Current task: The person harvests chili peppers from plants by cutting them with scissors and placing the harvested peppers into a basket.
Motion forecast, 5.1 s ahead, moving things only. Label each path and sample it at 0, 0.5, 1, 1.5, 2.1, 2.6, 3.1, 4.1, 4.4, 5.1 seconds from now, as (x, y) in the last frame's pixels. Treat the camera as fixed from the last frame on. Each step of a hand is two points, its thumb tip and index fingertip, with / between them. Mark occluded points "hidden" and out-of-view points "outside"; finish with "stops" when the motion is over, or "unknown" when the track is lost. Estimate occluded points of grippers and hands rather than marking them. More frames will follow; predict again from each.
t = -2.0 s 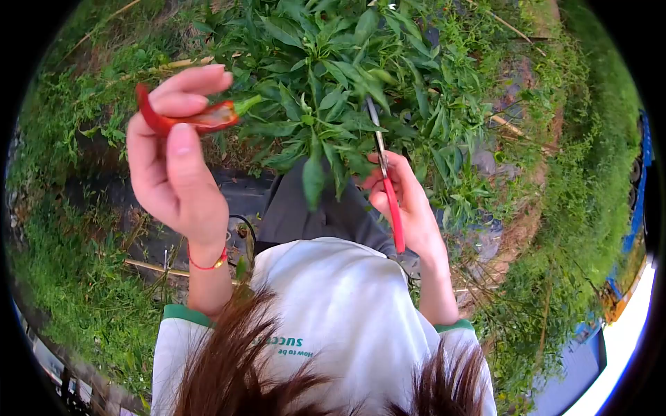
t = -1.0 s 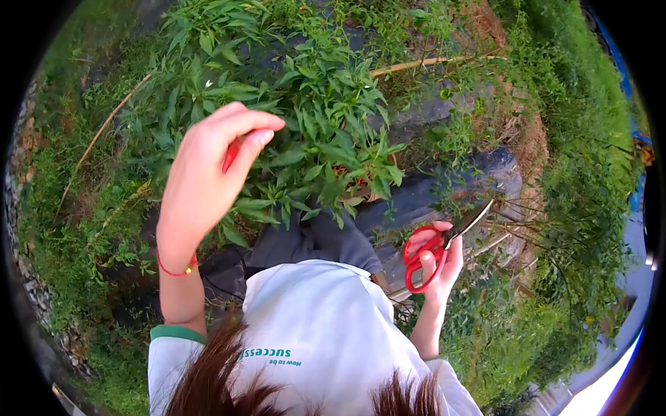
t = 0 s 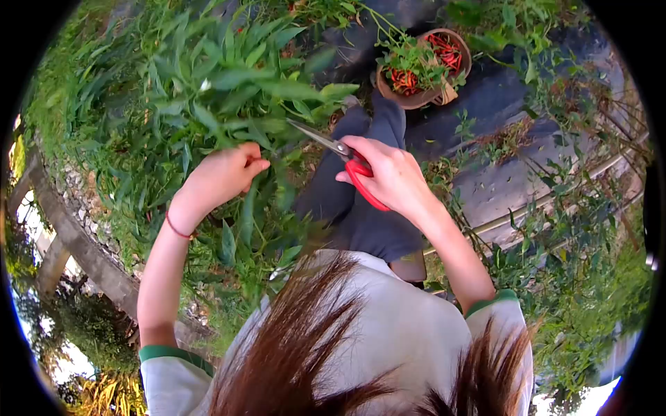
red-handled scissors: (350, 158) (311, 166) (281, 161) (327, 142) (311, 78) (301, 78) (314, 104) (313, 120) (304, 111) (336, 137)
blemished red chili pepper: (249, 162) (288, 178) (210, 105) hidden hidden hidden hidden hidden hidden hidden
slender dark red chili pepper: hidden (247, 122) (247, 122) hidden hidden hidden hidden (255, 146) (238, 161) (228, 153)
left hand: (265, 169)/(251, 175) (292, 170)/(279, 168) (231, 103)/(214, 97) (227, 107)/(213, 106) (221, 92)/(212, 88) (224, 90)/(220, 85) (208, 113)/(219, 98) (248, 144)/(257, 135) (235, 154)/(237, 150) (228, 149)/(233, 142)
right hand: (344, 176)/(348, 142) (307, 185)/(318, 161) (290, 165)/(289, 149) (321, 158)/(325, 135) (306, 98)/(304, 86) (301, 98)/(301, 95) (322, 114)/(323, 95) (319, 126)/(318, 109) (313, 127)/(313, 122) (339, 154)/(331, 123)

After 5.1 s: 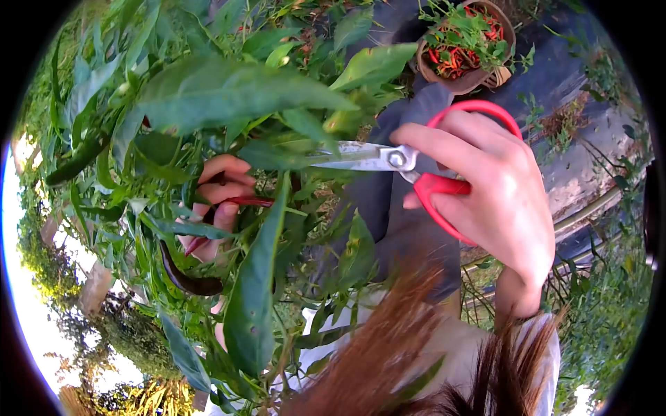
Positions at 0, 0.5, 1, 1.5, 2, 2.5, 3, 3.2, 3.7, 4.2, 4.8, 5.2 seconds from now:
red-handled scissors: (414, 166) (327, 118) (328, 135) (535, 184) (563, 193) (549, 166) (618, 232) hidden outside outside (224, 405) (242, 336)
slender dark red chili pepper: (241, 202) (249, 206) (236, 195) (420, 114) (478, 97) hidden hidden hidden hidden hidden hidden hidden
left hand: (234, 205)/(244, 187) (242, 210)/(249, 190) (224, 201)/(227, 183) outside (491, 105)/(486, 98) (500, 120)/(488, 104) unknown
right hand: (419, 192)/(406, 144) (335, 151)/(339, 143) (362, 146)/(357, 126) (523, 184)/(531, 167) (550, 193)/(561, 181) (532, 162)/(546, 143) (564, 322)/(567, 140) unknown

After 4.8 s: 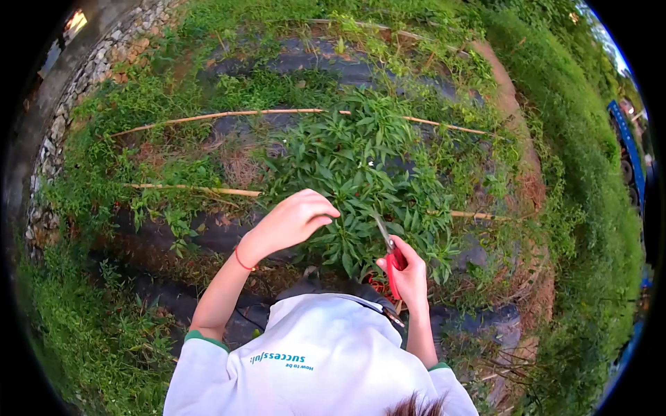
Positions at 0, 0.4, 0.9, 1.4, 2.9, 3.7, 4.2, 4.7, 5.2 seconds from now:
red-handled scissors: (391, 253) (373, 251) (356, 241) (363, 241) (383, 241) (389, 229) (374, 228) (378, 230) (371, 225)
left hand: (326, 225)/(332, 221) (325, 240)/(327, 227) (310, 218)/(309, 207) (313, 212)/(310, 208) (307, 193)/(307, 199) (353, 189)/(347, 187) (352, 204)/(344, 201) (348, 201)/(343, 201) (342, 201)/(337, 202)
right hand: (377, 262)/(390, 238) (365, 262)/(376, 243) (351, 252)/(359, 233) (359, 252)/(367, 232) (375, 252)/(386, 233) (380, 232)/(388, 224) (370, 226)/(364, 233) (375, 224)/(367, 234) (368, 221)/(365, 235)

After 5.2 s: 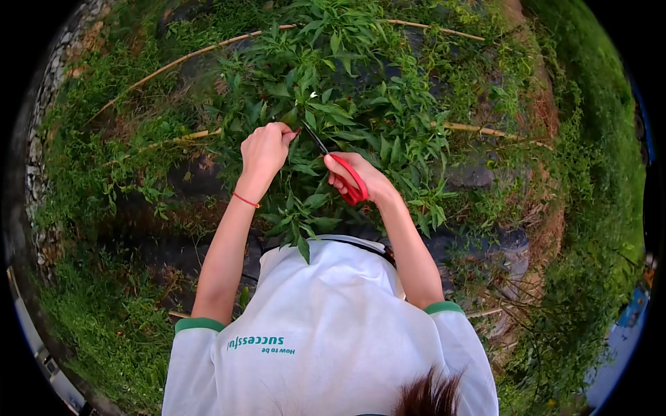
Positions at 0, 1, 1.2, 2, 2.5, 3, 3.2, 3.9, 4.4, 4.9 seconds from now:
red-handled scissors: (331, 159) (490, 264) (491, 273) (473, 209) (434, 206) (411, 174) (400, 151) (392, 145) (385, 144) (389, 150)
small red chili pepper: (295, 134) (417, 267) (405, 247) hidden hidden hidden hidden hidden hidden hidden
left hand: (289, 133)/(286, 135) (420, 267)/(420, 266) (404, 244)/(407, 249) (489, 224)/(495, 212) (397, 164)/(408, 124) (347, 196)/(361, 145) (352, 198)/(366, 150) (366, 189)/(370, 146) (371, 105)/(370, 104) (346, 123)/(343, 118)
right hand: (324, 155)/(327, 172) (491, 270)/(481, 253) (493, 277)/(483, 263) (469, 208)/(468, 200) (428, 206)/(429, 199) (407, 178)/(406, 167) (399, 153)/(392, 161) (392, 123)/(376, 149) (381, 131)/(377, 155) (387, 142)/(383, 165)

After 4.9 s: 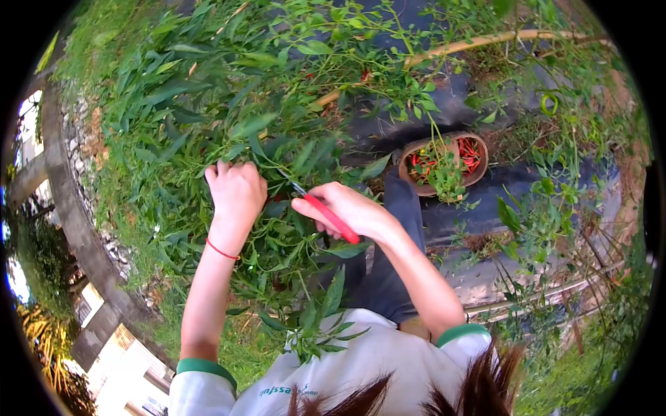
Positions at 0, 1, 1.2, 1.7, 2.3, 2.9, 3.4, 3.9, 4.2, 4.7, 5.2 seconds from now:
red-handled scissors: (312, 201) (292, 199) (307, 200) (385, 212) (472, 246) (456, 244) (446, 238) (386, 227) (363, 237) (370, 200) (361, 211)
red chili pepper with a pale patch: hidden (240, 185) (227, 170) (185, 195) (434, 361) (413, 224) hidden hidden hidden hidden hidden
left hand: (253, 179)/(247, 174) (245, 187)/(233, 170) (239, 175)/(230, 162) (180, 183)/(177, 161) (429, 372)/(458, 340) (412, 228)/(405, 213) (378, 183)/(383, 174) (355, 245)/(362, 240) (315, 241)/(315, 244) (324, 220)/(321, 222) (305, 220)/(303, 215)
right hand: (291, 204)/(316, 221) (274, 213)/(297, 216) (292, 221)/(313, 213) (354, 240)/(377, 196) (460, 248)/(463, 229) (448, 240)/(457, 238) (437, 258)/(455, 222) (381, 245)/(376, 214) (359, 254)/(357, 216) (357, 209)/(368, 188) (357, 216)/(362, 203)

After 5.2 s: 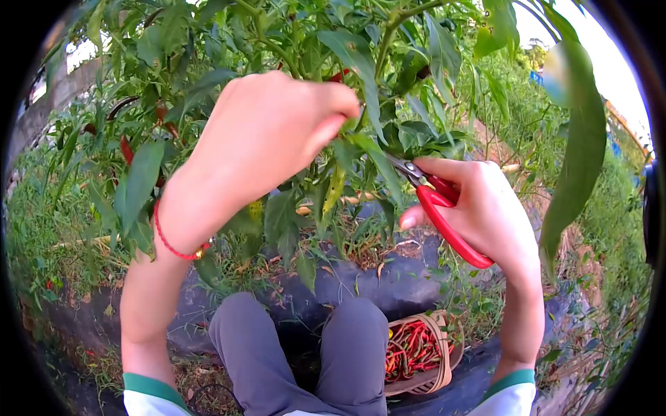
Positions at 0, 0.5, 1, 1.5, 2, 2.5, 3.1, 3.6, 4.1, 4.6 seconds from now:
red-handled scissors: (424, 184) (435, 188) (448, 321) (329, 318) (297, 252) (295, 273) (293, 273) (286, 270) (277, 280) (331, 345)
plump red chili pepper: (127, 151) (127, 151) (127, 151) (138, 198) (153, 240) (157, 256) (163, 274) (153, 261) (129, 270) (81, 349)
thin red chili pepper: (188, 247) (188, 247) (188, 247) (188, 247) (188, 247) (210, 292) (190, 274) (174, 259) (163, 258) (95, 291)
left hand: (323, 112)/(323, 107) (334, 122)/(334, 118) (381, 322)/(362, 308) (110, 260)/(82, 233) (153, 260)/(153, 231) (182, 291)/(198, 256) (181, 256)/(177, 242) (171, 238)/(174, 227) (163, 240)/(166, 224) (81, 314)/(79, 298)
right hand: (405, 219)/(426, 166) (419, 225)/(432, 177) (400, 335)/(413, 277) (286, 364)/(315, 268) (297, 300)/(300, 231) (303, 317)/(298, 253) (304, 310)/(299, 252) (303, 293)/(286, 248) (292, 309)/(279, 257) (323, 362)/(328, 320)

